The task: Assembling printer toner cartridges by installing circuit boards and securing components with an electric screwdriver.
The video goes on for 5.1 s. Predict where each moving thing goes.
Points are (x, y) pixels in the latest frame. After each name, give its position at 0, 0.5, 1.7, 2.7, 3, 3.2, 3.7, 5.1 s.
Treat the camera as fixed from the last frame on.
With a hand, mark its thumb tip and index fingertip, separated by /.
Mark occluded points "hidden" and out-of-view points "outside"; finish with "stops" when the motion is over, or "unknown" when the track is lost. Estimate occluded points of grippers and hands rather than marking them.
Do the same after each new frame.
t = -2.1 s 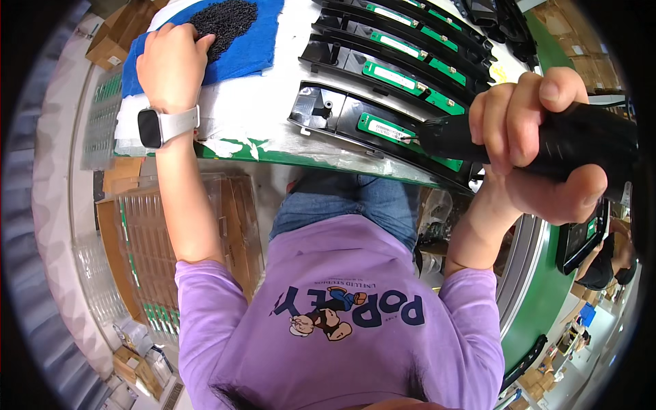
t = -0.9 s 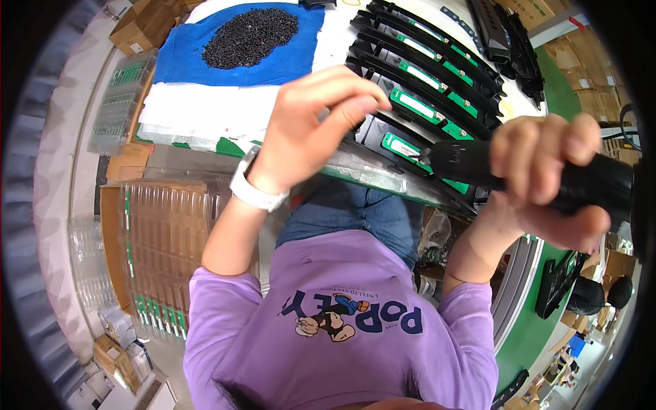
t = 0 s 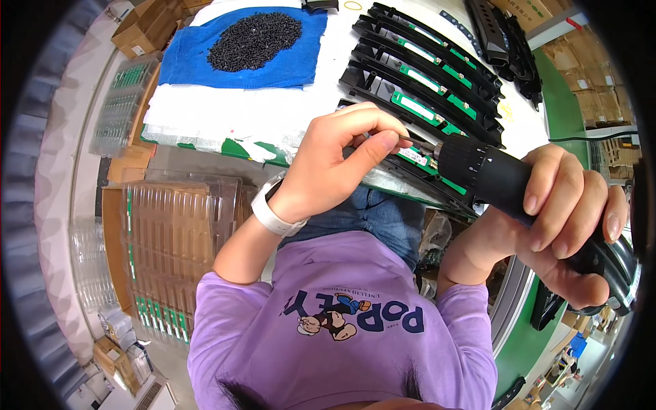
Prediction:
black electric screwdriver: (528, 195) (528, 176) (525, 176) (502, 135) (519, 149) (537, 185) (526, 237) (547, 222)
left hand: (393, 141)/(401, 141) (383, 157)/(391, 151) (351, 132)/(357, 124) (359, 134)/(354, 133) (362, 138)/(358, 136) (380, 169)/(377, 160) (405, 210)/(409, 195) (408, 183)/(419, 167)
right hand: (585, 312)/(607, 232) (609, 257)/(605, 177) (556, 244)/(523, 113) (514, 164)/(454, 81) (578, 206)/(527, 81) (610, 228)/(599, 167) (591, 277)/(589, 233) (573, 249)/(565, 193)

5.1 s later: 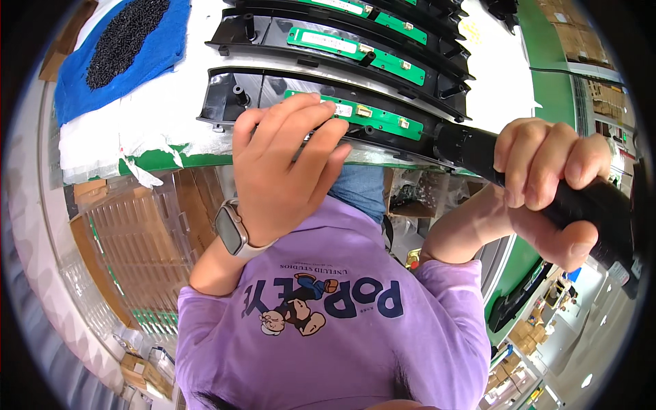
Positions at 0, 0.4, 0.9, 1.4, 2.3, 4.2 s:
black electric screwdriver: (538, 182) (564, 196) (521, 83) (522, 90) (522, 103) (522, 103)
bunch of black housings with green circuit boards: (348, 46) (348, 46) (348, 46) (352, 31) (430, 84) hidden
left hand: (334, 145)/(342, 123) (336, 145)/(340, 120) (344, 248)/(368, 185) (388, 153)/(402, 134) (381, 105)/(367, 107) unknown
right hand: (576, 274)/(578, 180) (571, 287)/(585, 181) (511, 84)/(530, 77) outside (446, 162)/(443, 51) unknown

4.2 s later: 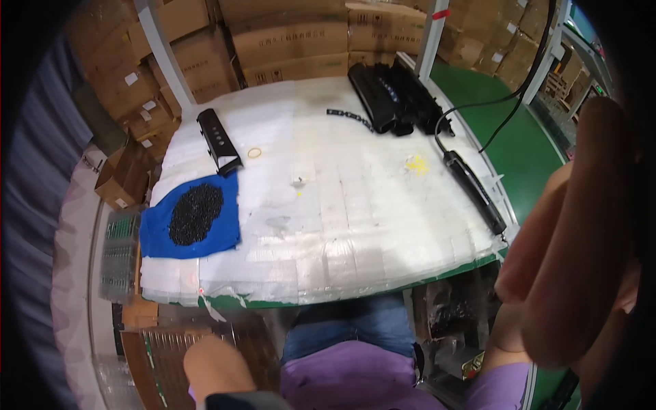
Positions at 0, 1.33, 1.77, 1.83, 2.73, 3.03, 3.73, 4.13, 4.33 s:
black plastic housing: (371, 99) (371, 99) (371, 99) (371, 99) (371, 99) (362, 84) (320, 201) (323, 213) (323, 213)

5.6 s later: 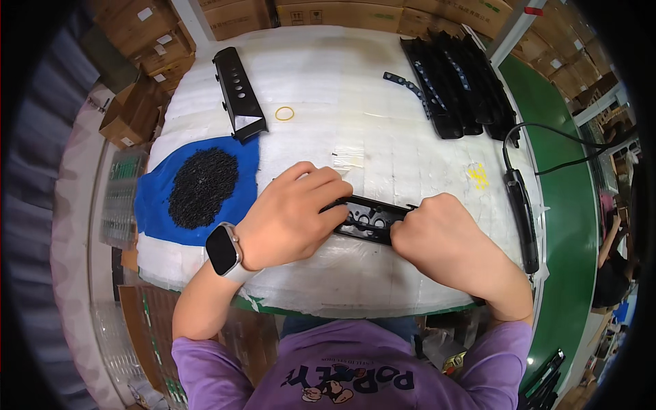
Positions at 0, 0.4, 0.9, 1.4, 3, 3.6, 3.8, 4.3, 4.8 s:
black plastic housing: (359, 218) (361, 219) (367, 219) (379, 238) (375, 263) stops
black plastic housing: (430, 90) (430, 90) (430, 90) (429, 80) (370, 161) (362, 160) (363, 160) (365, 163) (393, 165)
blue-gray rubber button strip: (374, 208) (368, 220) (369, 221) (379, 265) stops
blue-gray rubber button strip: (429, 85) (429, 85) (429, 85) (427, 78) (382, 155) (372, 151) (372, 151) (364, 164) (392, 167)
left hand: (326, 226)/(340, 215) (340, 236)/(350, 222) (344, 232)/(343, 214) (350, 253)/(369, 208) (349, 159)/(350, 150) (331, 140)/(332, 137) (332, 142)/(332, 139) (321, 162)/(331, 141) (346, 181)/(355, 133)
right hand: (416, 242)/(419, 244) (415, 227)/(415, 230) (392, 208)/(404, 205) (433, 122)/(449, 90) (418, 168)/(416, 161) (413, 155)/(415, 154) (411, 157)/(413, 155) (407, 172)/(412, 157) (444, 147)/(440, 130)

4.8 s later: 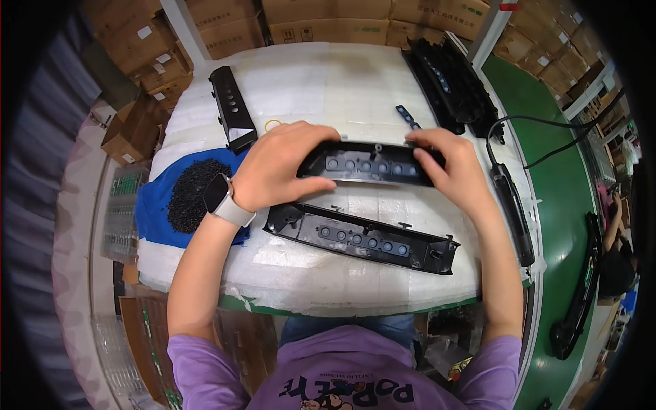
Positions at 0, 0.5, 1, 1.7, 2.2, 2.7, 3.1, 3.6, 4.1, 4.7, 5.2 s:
black plastic housing: (369, 164) (357, 219) (353, 224) (362, 225) stops
black plastic housing: (233, 108) (233, 108) (231, 105) (310, 113) (339, 173) (359, 178) (357, 180) (363, 177) (379, 197) (376, 203) (381, 216)
black plastic housing: (434, 89) (434, 89) (434, 89) (434, 89) (434, 89) (434, 89) (434, 89) (434, 89) (433, 87) (434, 92) (367, 167)
blue-gray rubber button strip: (371, 167) (358, 221) (361, 230) stops
blue-gray rubber button strip: (409, 119) (409, 119) (409, 119) (423, 133) (416, 113) (376, 138) (360, 168) (361, 176) (380, 219) stops
left hand: (330, 184)/(335, 138) (308, 210)/(312, 188) (259, 128)/(226, 110) (259, 119)/(266, 113) (281, 159)/(289, 151) (335, 147)/(339, 120) (336, 176)/(334, 169) (347, 188)/(350, 165) (356, 218)/(364, 180) (356, 225)/(367, 182) (350, 197)/(352, 175)
right hand: (423, 147)/(417, 130) (401, 211)/(393, 196) (402, 215)/(393, 202) (432, 152)/(435, 138) (421, 117)/(422, 118) (379, 148)/(374, 139) (389, 171)/(380, 160) (398, 183)/(396, 172) (436, 99)/(453, 81) (443, 101)/(465, 81) (422, 191)/(417, 170)

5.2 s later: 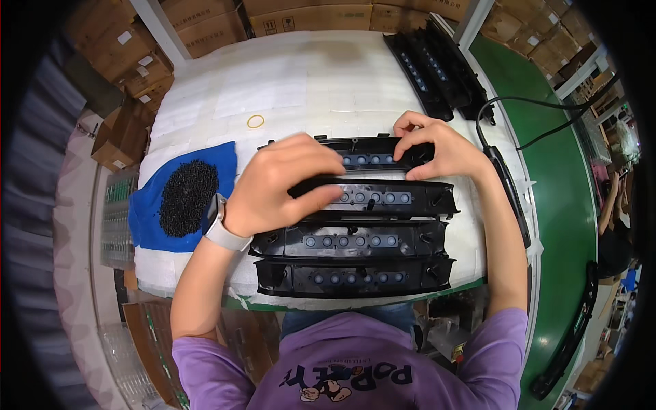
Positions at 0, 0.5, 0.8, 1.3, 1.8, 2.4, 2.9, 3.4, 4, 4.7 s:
black plastic housing: (354, 158) (361, 175) stops
black plastic housing: (417, 77) (411, 71) (409, 71) (356, 139) (362, 144) stops
black plastic housing: (439, 70) (439, 70) (439, 70) (439, 70) (431, 67) (356, 116) stops
black plastic housing: (457, 72) (457, 72) (457, 72) (457, 72) (457, 72) (457, 72) (451, 68) (447, 62) (355, 91) (360, 89)
black plastic housing: hidden hidden hidden hidden hidden (468, 72) (468, 72) (468, 72) (468, 72) (426, 55)
left hand: (336, 192)/(336, 170) (320, 188)/(326, 144) (322, 190)/(325, 147) (322, 177)/(312, 142) (322, 178)/(315, 155) (320, 175)/(314, 156) (311, 159)/(308, 155) (313, 160)/(310, 157) (304, 161)/(302, 157) (309, 156)/(305, 154)
right hand: (411, 180)/(405, 158) (417, 97)/(427, 83) (422, 105)/(424, 101) (410, 151)/(401, 146) (432, 92)/(435, 90) (416, 126)/(400, 125) (469, 79)/(471, 76) (467, 72)/(468, 63) (384, 93)/(367, 79) (432, 79)/(431, 74)

